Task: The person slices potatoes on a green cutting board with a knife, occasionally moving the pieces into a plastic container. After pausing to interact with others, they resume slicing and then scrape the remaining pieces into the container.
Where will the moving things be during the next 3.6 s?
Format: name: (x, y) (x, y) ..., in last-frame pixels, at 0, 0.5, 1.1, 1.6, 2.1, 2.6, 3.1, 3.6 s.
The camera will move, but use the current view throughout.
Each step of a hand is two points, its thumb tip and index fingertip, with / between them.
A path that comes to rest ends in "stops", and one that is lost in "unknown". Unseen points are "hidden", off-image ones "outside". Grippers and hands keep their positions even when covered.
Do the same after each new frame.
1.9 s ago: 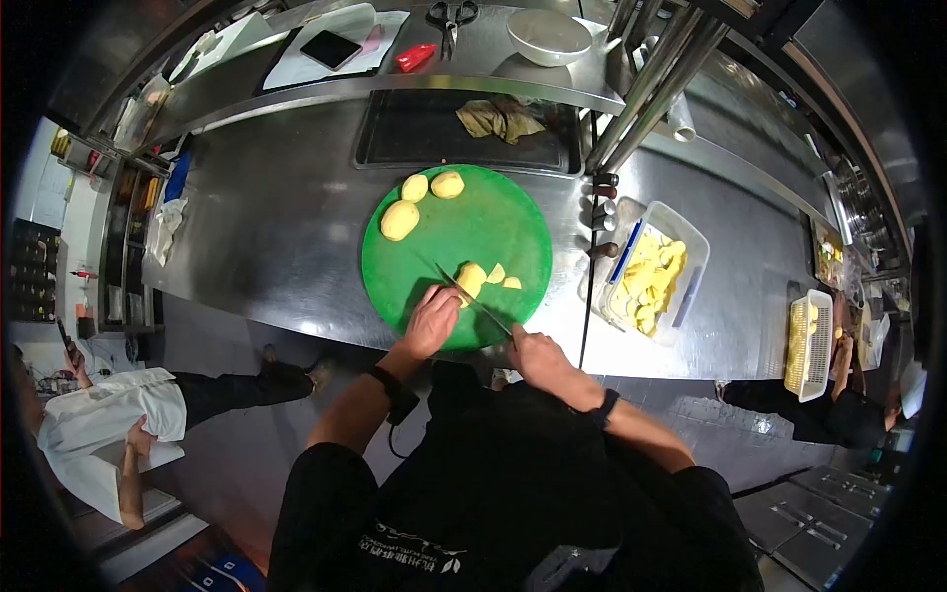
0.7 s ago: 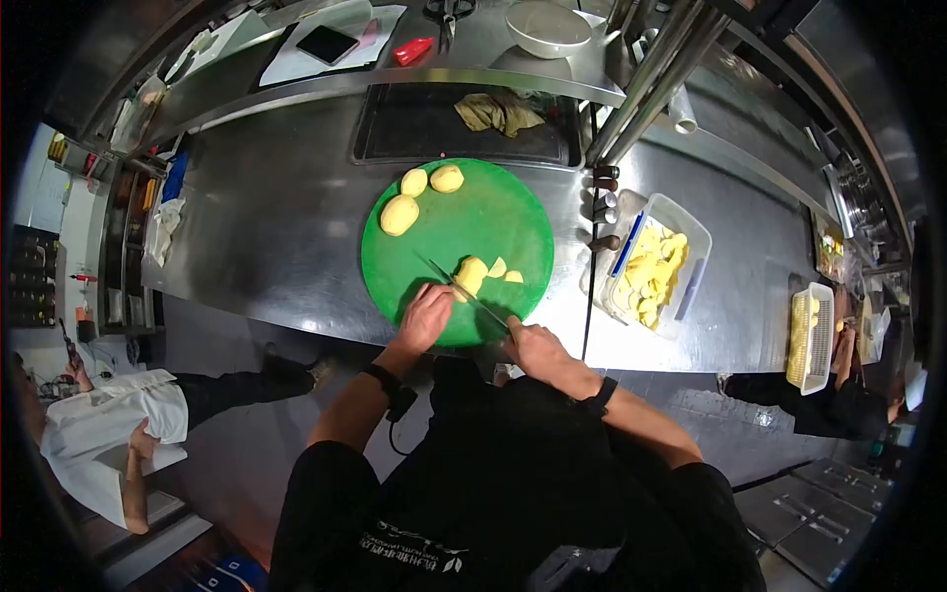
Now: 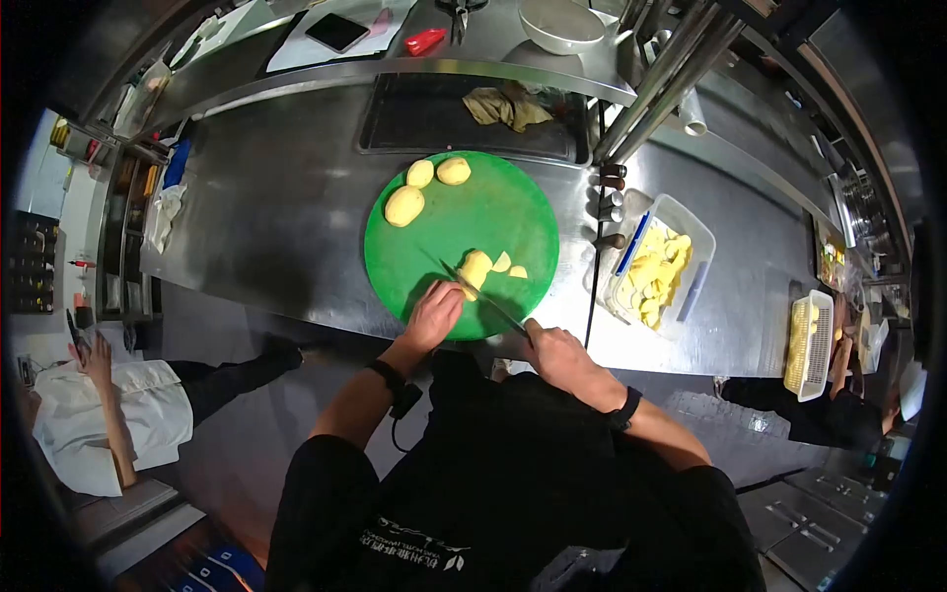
steel cleaver: (482, 296) (473, 290) (475, 294) (483, 296) (559, 277) (518, 282) (601, 289) (690, 382)
sliced peeled potato: (473, 271) (474, 271) (474, 269) (476, 263) (477, 268) (504, 260) (608, 237) (655, 264)
left hand: (460, 302)/(462, 295) (460, 303)/(462, 297) (460, 303)/(464, 298) (401, 298)/(398, 290) (485, 286)/(475, 249) (517, 281)/(513, 248) (618, 253)/(619, 229) (643, 308)/(652, 274)
right hand: (530, 344)/(531, 334) (517, 339)/(519, 328) (515, 341)/(519, 327) (542, 336)/(537, 310) (596, 330)/(601, 331) (523, 327)/(523, 339) (587, 323)/(585, 339) (664, 417)/(656, 424)

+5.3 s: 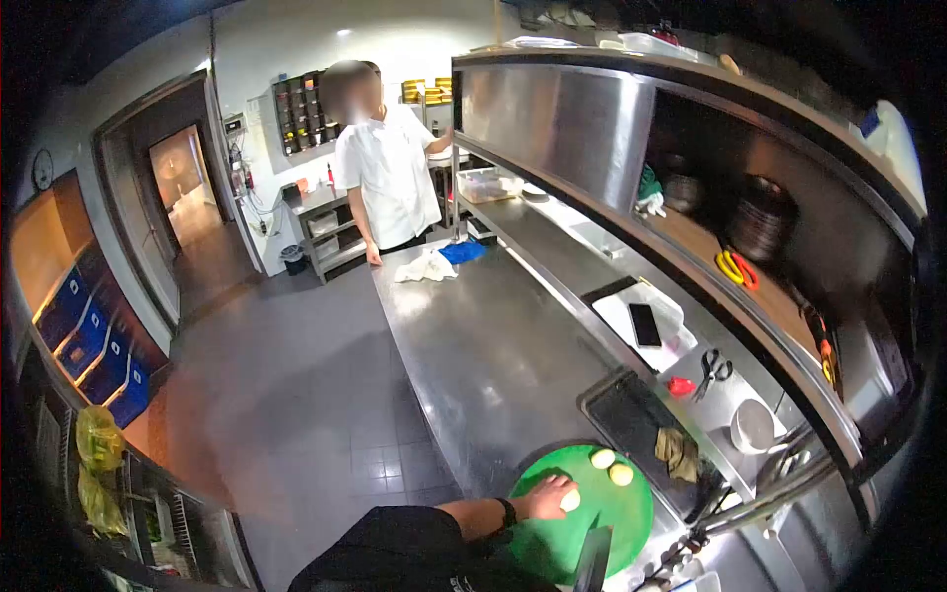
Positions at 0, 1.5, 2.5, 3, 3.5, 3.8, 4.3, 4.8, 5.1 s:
steel cleaver: (593, 558) (569, 513) (583, 544) (577, 566) (596, 591) (590, 562) (586, 547) stops
large peeled potato: (567, 499) (562, 510) (588, 539) (590, 548) (569, 521) (562, 539) (563, 539) (572, 541) (573, 541)
left hand: (560, 514)/(576, 486) (551, 521)/(558, 513) (558, 499)/(561, 486) (579, 560)/(591, 554) (562, 529)/(578, 518) (556, 546)/(570, 532) (557, 547)/(571, 532) (572, 543)/(573, 542) (570, 543)/(571, 542)
right hand: outside (569, 553)/(575, 551) (586, 583)/(595, 572) outside/(589, 577) outside outside (583, 587)/(589, 586) (583, 591)/(590, 589) (576, 590)/(584, 588)

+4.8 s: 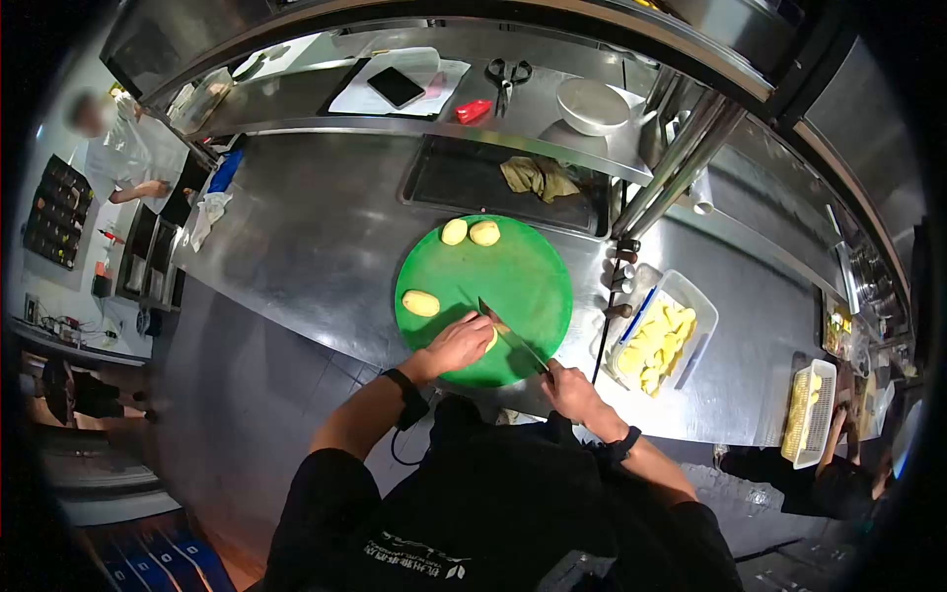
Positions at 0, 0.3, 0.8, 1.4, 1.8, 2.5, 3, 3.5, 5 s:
steel cleaver: (509, 333) (506, 336) (505, 337) (501, 338) (498, 339) (498, 341) (494, 341) (502, 347) (553, 333)
large peeled potato: (487, 337) (488, 337) (487, 338) (485, 341) (487, 339) (484, 341) (485, 337) (486, 346) (499, 313)
left hand: (487, 340)/(486, 339) (486, 342)/(485, 341) (486, 343)/(485, 340) (480, 345)/(480, 343) (481, 348)/(482, 344) (476, 349)/(478, 346) (475, 351)/(477, 348) (482, 360)/(492, 345) (525, 351)/(529, 308)
right hand: (542, 381)/(548, 372) (536, 383)/(543, 374) (534, 389)/(541, 378) (530, 387)/(537, 375) (528, 387)/(534, 373) (529, 392)/(536, 375) (526, 389)/(532, 375) (530, 383)/(529, 364) (586, 369)/(584, 346)

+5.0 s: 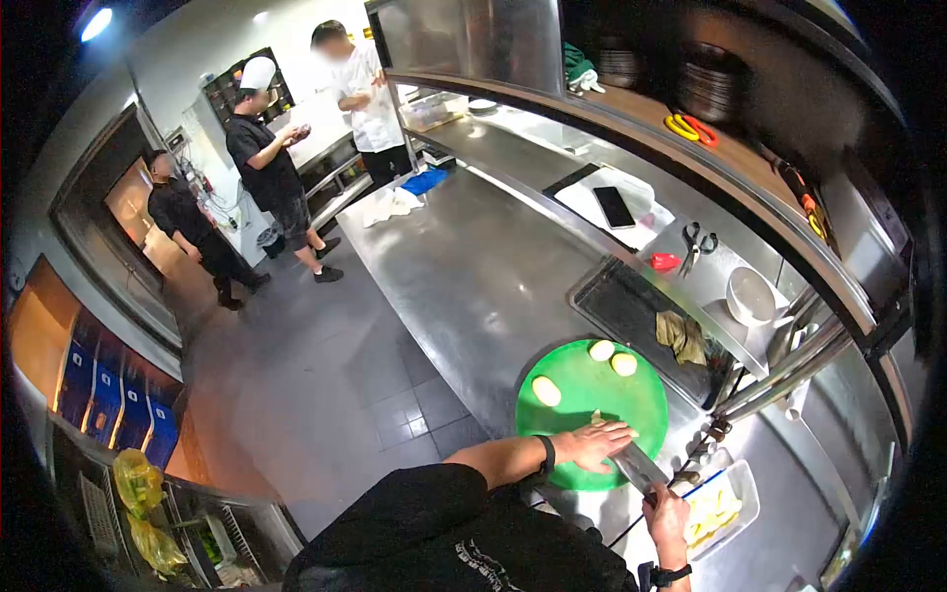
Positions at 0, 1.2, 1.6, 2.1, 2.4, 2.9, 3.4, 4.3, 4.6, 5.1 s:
steel cleaver: (638, 465) (612, 447) (602, 453) (603, 444) (600, 445) (595, 445) (597, 443) (588, 449) stops
large peeled potato: (604, 431) (572, 442) (585, 436) (592, 437) (592, 437) (593, 437) (600, 434) stops
left hand: (606, 470)/(629, 438) (569, 452)/(577, 430) (578, 445)/(581, 431) (577, 443)/(579, 441) (577, 443)/(580, 440) (577, 444)/(581, 441) (573, 444)/(577, 442) (570, 443)/(575, 441) stops
right hand: (645, 505)/(654, 486) (618, 489)/(618, 490) (607, 497)/(612, 489) (607, 496)/(615, 493) (601, 496)/(610, 493) (595, 494)/(603, 488) (601, 492)/(610, 487) (590, 496)/(600, 489) stops

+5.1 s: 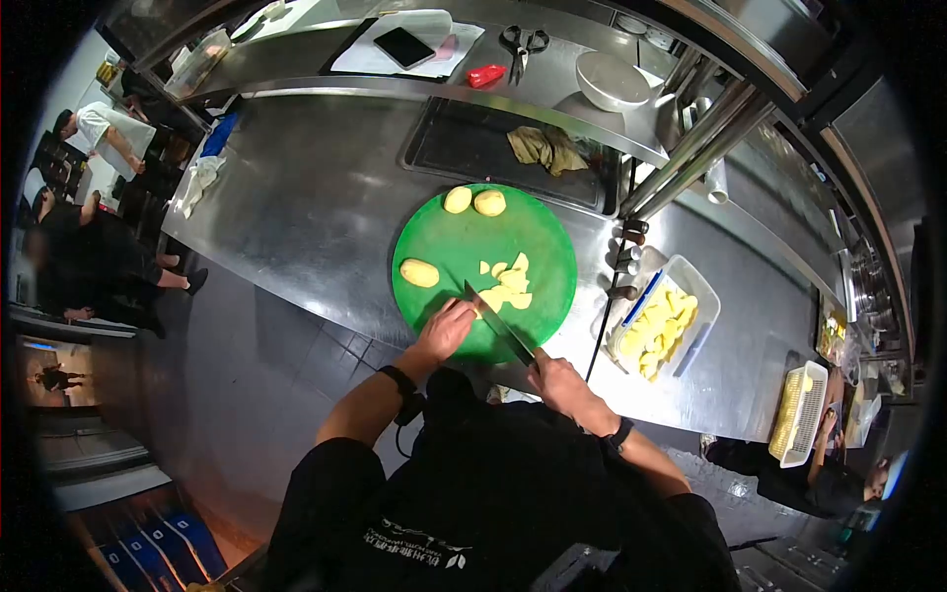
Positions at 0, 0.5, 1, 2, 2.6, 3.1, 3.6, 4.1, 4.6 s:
steel cleaver: (497, 321) (501, 327) (509, 317) (569, 315) (598, 325) (717, 413) (572, 313) (515, 291) (509, 294)
large peeled potato: (506, 289) (506, 288) (507, 288) (520, 276) (607, 277) (692, 307) hidden hidden hidden
peeled potato half: (419, 272) (419, 272) (419, 272) (419, 272) (419, 272) (419, 272) (423, 278) (486, 291) (489, 291)
left hand: (469, 321)/(472, 317) (468, 322)/(473, 316) (441, 304)/(443, 296) (522, 293)/(525, 252) (626, 300)/(629, 266) (682, 296)/(683, 277) (424, 292)/(430, 266) (484, 301)/(485, 282) (484, 295)/(487, 294)
right hand: (530, 373)/(537, 361) (534, 376)/(540, 365) (556, 371)/(558, 349) (579, 356)/(571, 364) (584, 356)/(579, 366) (685, 451)/(679, 462) (581, 370)/(594, 385) (540, 340)/(549, 335) (533, 341)/(541, 338)

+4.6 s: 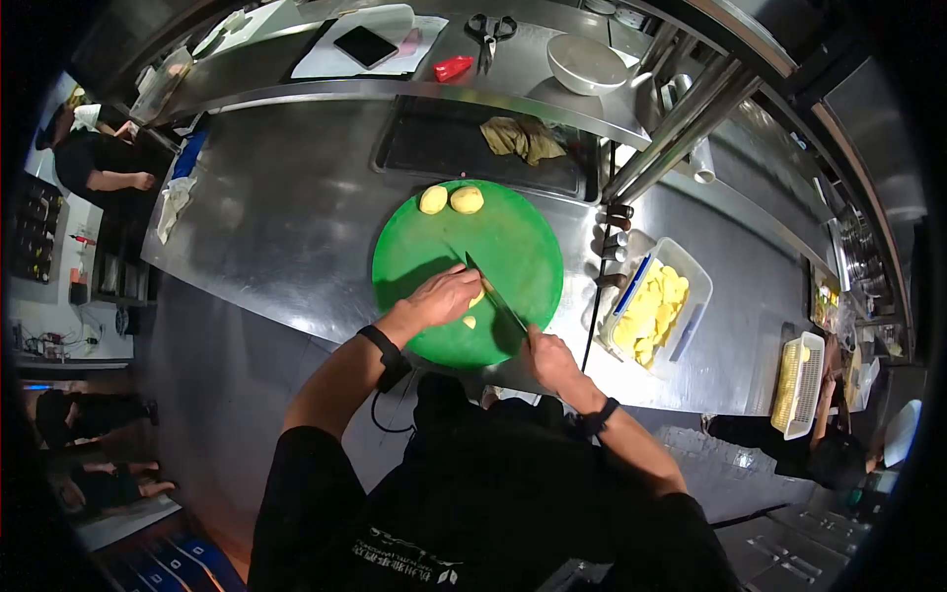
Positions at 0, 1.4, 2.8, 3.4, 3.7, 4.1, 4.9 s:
steel cleaver: (494, 295) (487, 299) (478, 306) (475, 302) (471, 305) (480, 318) (481, 308)
peeled potato half: (473, 293) (472, 295) (472, 292) (471, 291) (474, 295) (478, 301) (459, 308)
left hand: (468, 298)/(471, 297) (459, 307)/(462, 305) (454, 311)/(459, 307) (450, 310)/(455, 306) (448, 309)/(454, 304) (453, 310)/(460, 302) (469, 351)/(476, 337)
right hand: (523, 342)/(532, 337) (518, 356)/(525, 349) (508, 358)/(516, 350) (509, 357)/(515, 349) (506, 358)/(512, 350) (507, 359)/(508, 327) (521, 346)/(525, 339)

